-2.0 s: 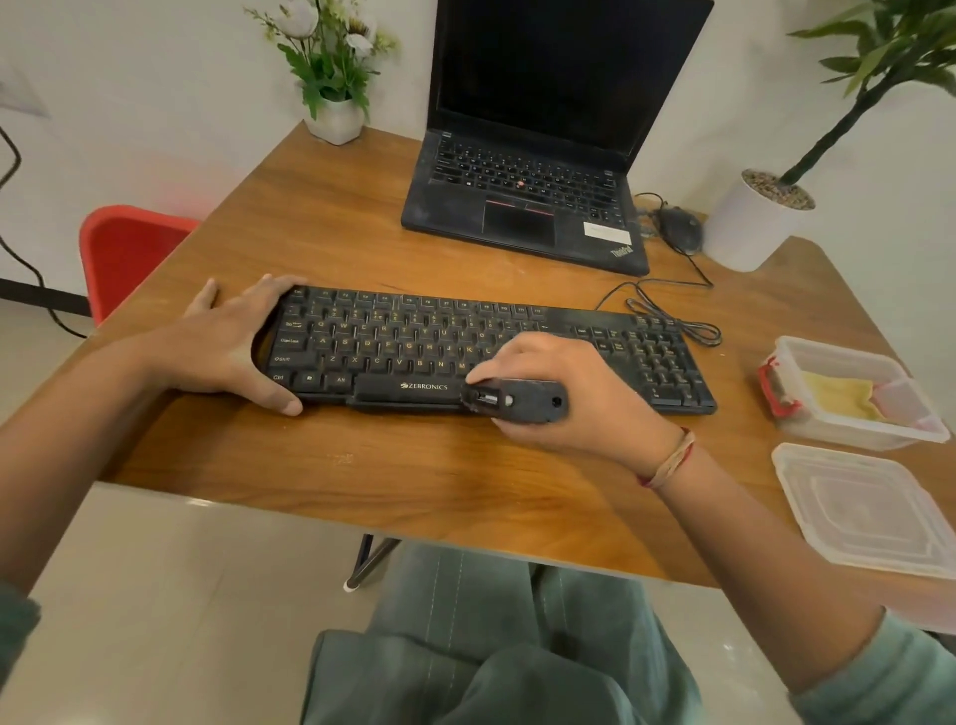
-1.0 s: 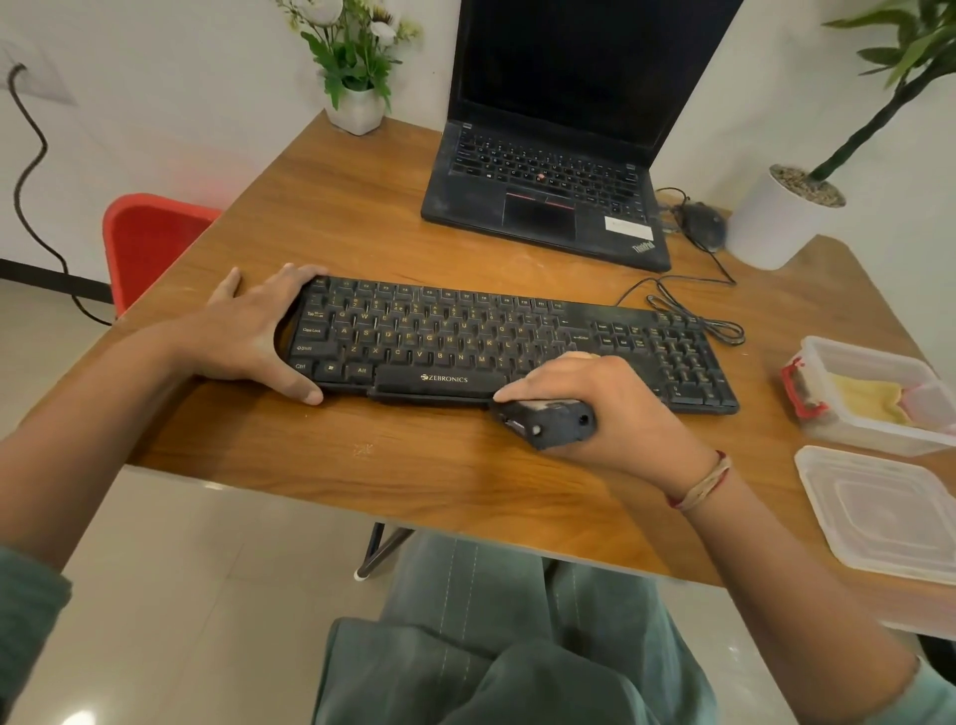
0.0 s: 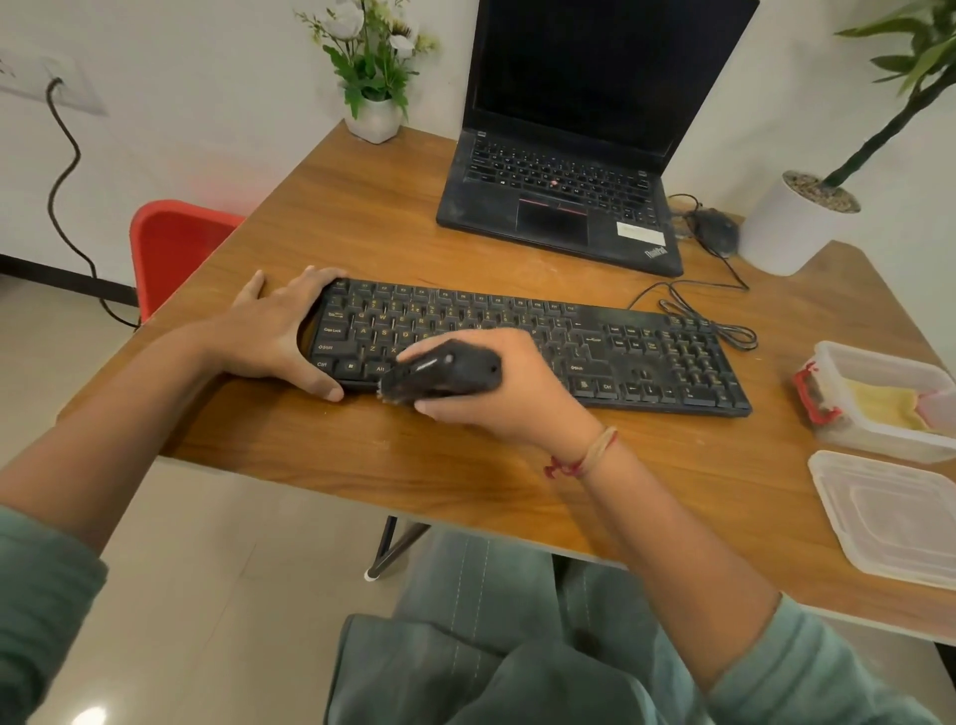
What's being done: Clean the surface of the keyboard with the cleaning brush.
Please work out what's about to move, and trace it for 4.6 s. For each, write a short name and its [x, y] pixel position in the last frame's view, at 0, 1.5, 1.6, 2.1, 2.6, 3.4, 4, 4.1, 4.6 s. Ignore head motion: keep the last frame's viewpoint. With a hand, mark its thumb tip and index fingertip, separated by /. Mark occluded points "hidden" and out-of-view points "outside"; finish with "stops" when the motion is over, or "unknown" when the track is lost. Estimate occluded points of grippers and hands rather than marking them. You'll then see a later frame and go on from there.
black cleaning brush: [442, 374] [508, 409] [559, 418] [682, 416] [642, 403] [788, 393] [820, 319] [798, 313] [777, 326]
detachable bristle head: [390, 389] hidden hidden hidden hidden [725, 399] [769, 347] [753, 339] [761, 353]
left hand: [342, 396]/[355, 275] [326, 394]/[336, 254] [323, 390]/[334, 257] [327, 392]/[342, 265] [324, 392]/[343, 266] [324, 392]/[347, 267] [314, 391]/[340, 266] [314, 393]/[342, 266] [336, 390]/[361, 278]
right hand: [422, 405]/[404, 360] [486, 423]/[473, 395] [540, 434]/[525, 398] [656, 432]/[636, 389] [616, 428]/[598, 382] [757, 422]/[745, 376] [776, 332]/[809, 323] [756, 314]/[786, 313] [745, 337]/[763, 329]

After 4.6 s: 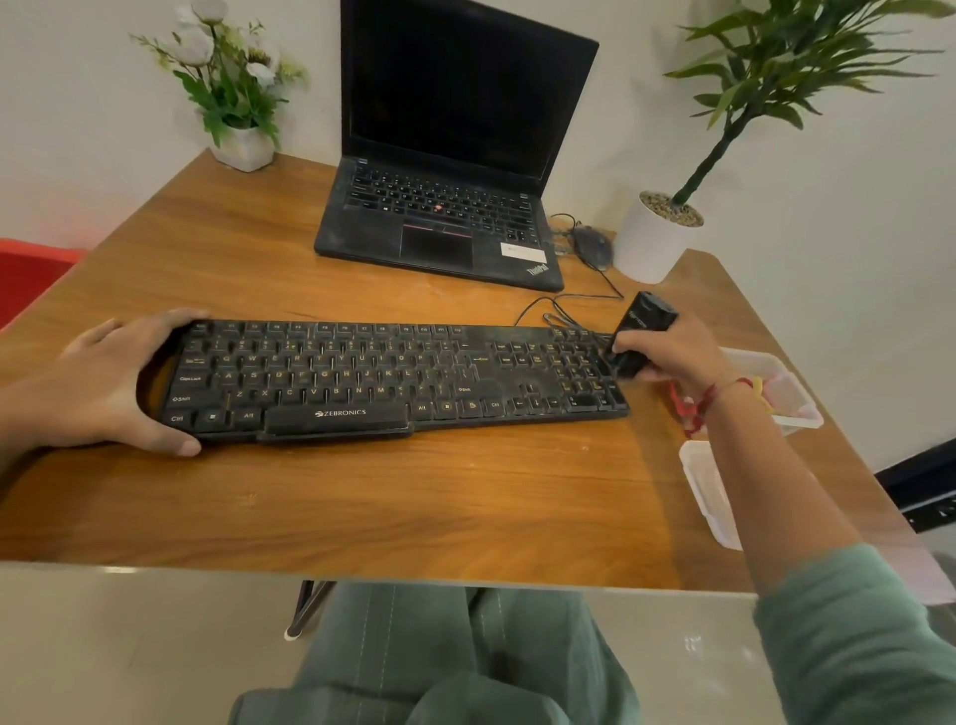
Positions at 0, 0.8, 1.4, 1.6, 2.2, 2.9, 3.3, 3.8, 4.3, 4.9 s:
black cleaning brush: [639, 332] [682, 352] [576, 386] [568, 391] [552, 391] [298, 282] [284, 262] [266, 336] [232, 269] [218, 316]
detachable bristle head: [626, 358] [637, 380] [525, 409] [516, 418] [496, 427] [284, 332] [270, 309] [277, 395] hidden hidden
left hand: [189, 445]/[219, 318] [185, 448]/[213, 311] [243, 444]/[224, 289] [254, 437]/[216, 296] [258, 447]/[233, 303] [246, 441]/[226, 294] [247, 440]/[227, 293] [252, 441]/[227, 295] [252, 439]/[213, 280] [251, 439]/[210, 279]
right hand: [614, 344]/[629, 335] [645, 357]/[665, 355] [538, 400]/[564, 368] [532, 402]/[546, 381] [537, 398]/[520, 385] [260, 290]/[282, 280] [243, 266]/[270, 256] [221, 350]/[252, 338] [202, 292]/[235, 286] [202, 358]/[221, 340]

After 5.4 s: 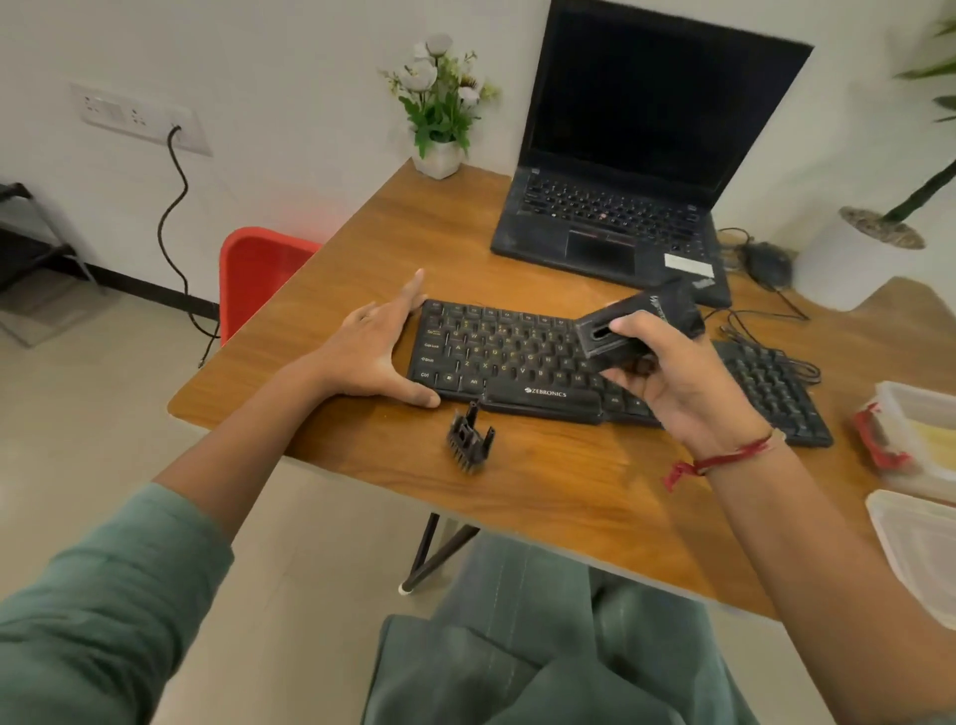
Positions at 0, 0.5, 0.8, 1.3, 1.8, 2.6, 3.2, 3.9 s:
black cleaning brush: [639, 324] [610, 365] [597, 376] [597, 380] [600, 386] [603, 387] [599, 388] [630, 392]
detachable bristle head: [471, 441] [471, 441] [468, 434] [482, 418] [538, 399] [554, 396] [555, 396] [580, 393]
left hand: [442, 399]/[422, 270] [474, 431]/[470, 369] [503, 465]/[474, 394] [511, 455]/[488, 357] [565, 424]/[541, 381] [596, 431]/[582, 355] [608, 441]/[573, 313] [600, 449]/[567, 338]
right hand: [608, 321]/[612, 312] [605, 352]/[602, 358] [592, 362]/[588, 368] [593, 366]/[590, 369] [606, 371]/[603, 374] [618, 380]/[600, 380] [602, 386]/[587, 383] [615, 387]/[608, 383]

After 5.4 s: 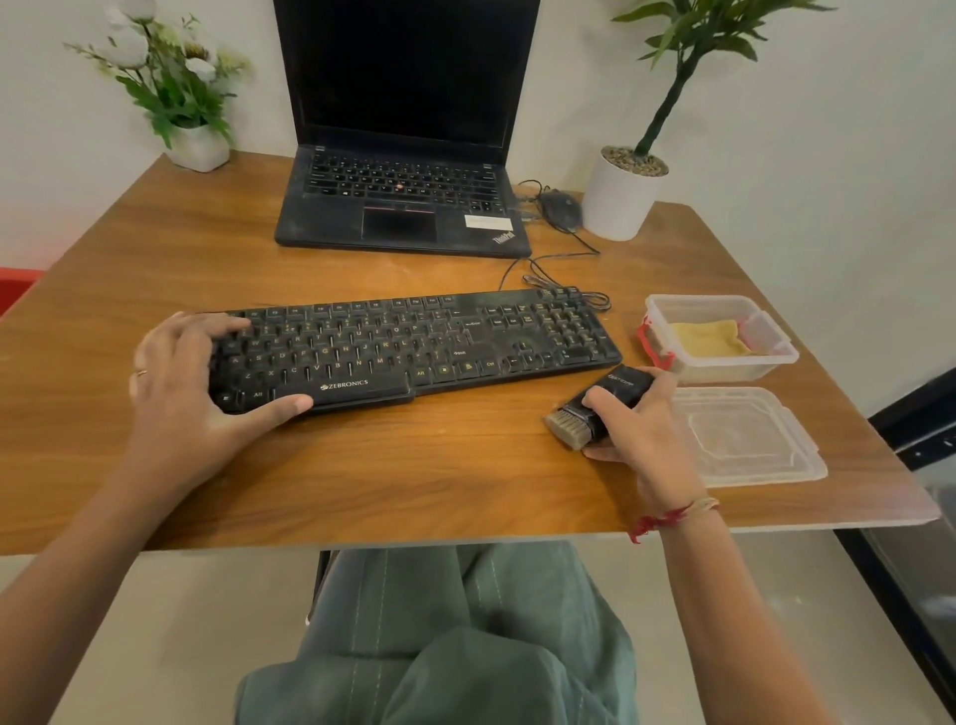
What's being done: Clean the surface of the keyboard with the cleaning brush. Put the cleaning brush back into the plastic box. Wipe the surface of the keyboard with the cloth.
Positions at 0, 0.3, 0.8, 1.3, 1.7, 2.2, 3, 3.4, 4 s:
black cleaning brush: [600, 407] [586, 412] stops
detachable bristle head: [568, 426] [557, 429] [546, 423] stops
yellow cloth: [708, 339] [708, 339] [708, 339] [708, 339] [687, 334] [667, 307] [603, 220] [428, 242] [205, 271]
left hand: [302, 400]/[246, 322] [300, 401]/[235, 319] [307, 418]/[250, 317] [317, 422]/[239, 311] [320, 424]/[243, 308] [320, 424]/[236, 312] [315, 420]/[236, 314] [234, 447]/[198, 295] [211, 439]/[177, 280]
right hand: [588, 388]/[630, 368] [589, 385]/[624, 401] [585, 378]/[627, 431] [707, 336]/[687, 330] [685, 349]/[672, 328] [692, 344]/[685, 341] [645, 181]/[662, 190] [468, 220]/[461, 232] [232, 256]/[234, 267]

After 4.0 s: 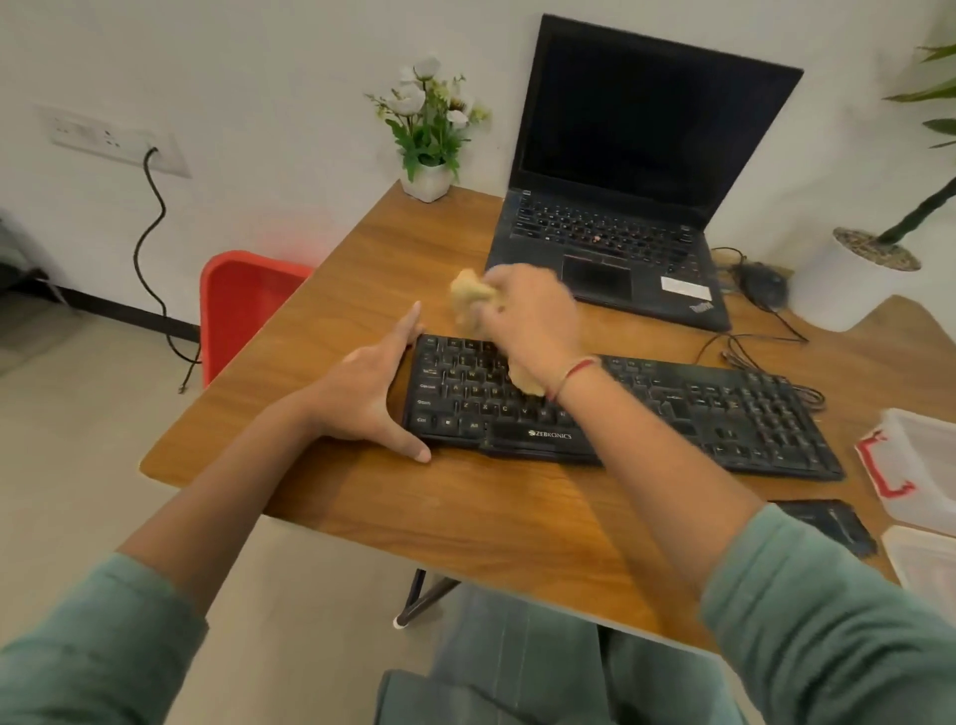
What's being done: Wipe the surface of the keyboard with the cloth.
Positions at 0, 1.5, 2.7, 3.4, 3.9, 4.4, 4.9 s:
yellow cloth: [490, 317] [452, 347] [463, 365] [457, 345] [431, 371] [476, 336] [450, 372]
left hand: [435, 459]/[424, 305] [438, 450]/[408, 283] [435, 452]/[415, 294] [438, 450]/[412, 288] [438, 450]/[409, 284] [438, 452]/[413, 291] [439, 451]/[416, 292]
right hand: [477, 294]/[476, 304] [457, 359]/[407, 341] [454, 402]/[406, 372] [461, 362]/[416, 336] [448, 407]/[408, 417] [502, 361]/[458, 331] [448, 399]/[399, 376]

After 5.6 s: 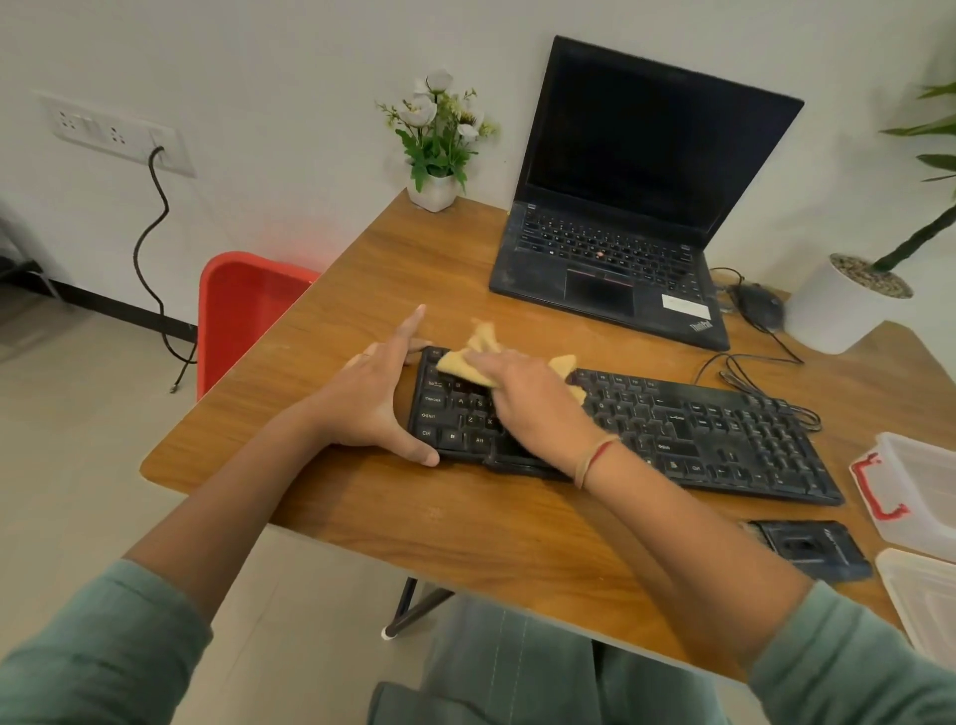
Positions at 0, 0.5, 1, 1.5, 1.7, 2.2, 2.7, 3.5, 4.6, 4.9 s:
yellow cloth: [493, 362] [475, 384] [493, 366] [462, 407] [484, 359] [467, 398] [497, 368] [626, 330] [521, 368] [493, 378]
right hand: [501, 376]/[466, 344] [502, 400]/[455, 361] [511, 380]/[466, 343] [472, 427]/[409, 392] [522, 369]/[478, 330] [483, 414]/[435, 377] [539, 389]/[488, 348] [641, 294]/[625, 297] [529, 374]/[501, 354] [521, 385]/[480, 352]

